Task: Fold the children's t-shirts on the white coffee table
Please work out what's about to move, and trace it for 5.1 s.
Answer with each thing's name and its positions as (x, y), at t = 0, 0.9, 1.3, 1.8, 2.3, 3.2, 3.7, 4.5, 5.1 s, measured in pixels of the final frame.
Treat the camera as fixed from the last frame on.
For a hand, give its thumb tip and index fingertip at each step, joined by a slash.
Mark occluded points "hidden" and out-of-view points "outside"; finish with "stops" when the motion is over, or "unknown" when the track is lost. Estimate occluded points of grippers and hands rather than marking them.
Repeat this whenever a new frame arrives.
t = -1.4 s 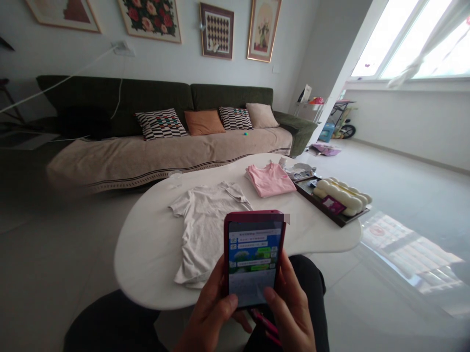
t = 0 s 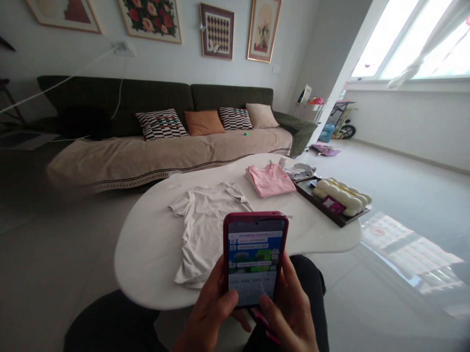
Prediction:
left hand: (237, 287)/(239, 249) (236, 295)/(229, 250) (236, 285)/(236, 247) (240, 300)/(232, 249) (239, 294)/(228, 245) (240, 297)/(233, 246) (240, 300)/(232, 249) (249, 296)/(229, 251) (248, 300)/(230, 252)
right hand: (268, 292)/(278, 249) (264, 291)/(272, 248) (268, 293)/(277, 248) (268, 294)/(272, 248) (266, 292)/(271, 248) (265, 295)/(272, 247) (258, 291)/(273, 247) (270, 297)/(276, 249) (272, 293)/(272, 247)

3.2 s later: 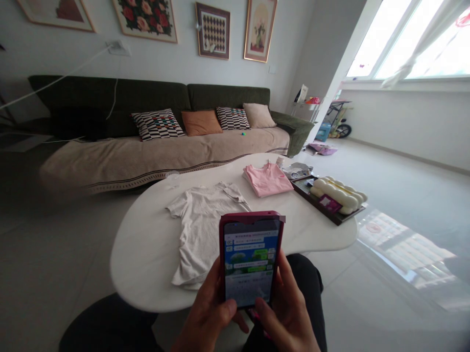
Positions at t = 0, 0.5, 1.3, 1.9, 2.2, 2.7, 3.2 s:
left hand: (236, 298)/(230, 247) (237, 301)/(229, 250) (246, 297)/(226, 252) (245, 301)/(228, 253) (238, 297)/(225, 250) (245, 288)/(234, 253) (238, 292)/(226, 252)
right hand: (262, 295)/(269, 247) (255, 291)/(270, 247) (267, 298)/(272, 249) (268, 293)/(269, 247) (259, 294)/(270, 248) (267, 296)/(272, 248) (270, 287)/(269, 248)

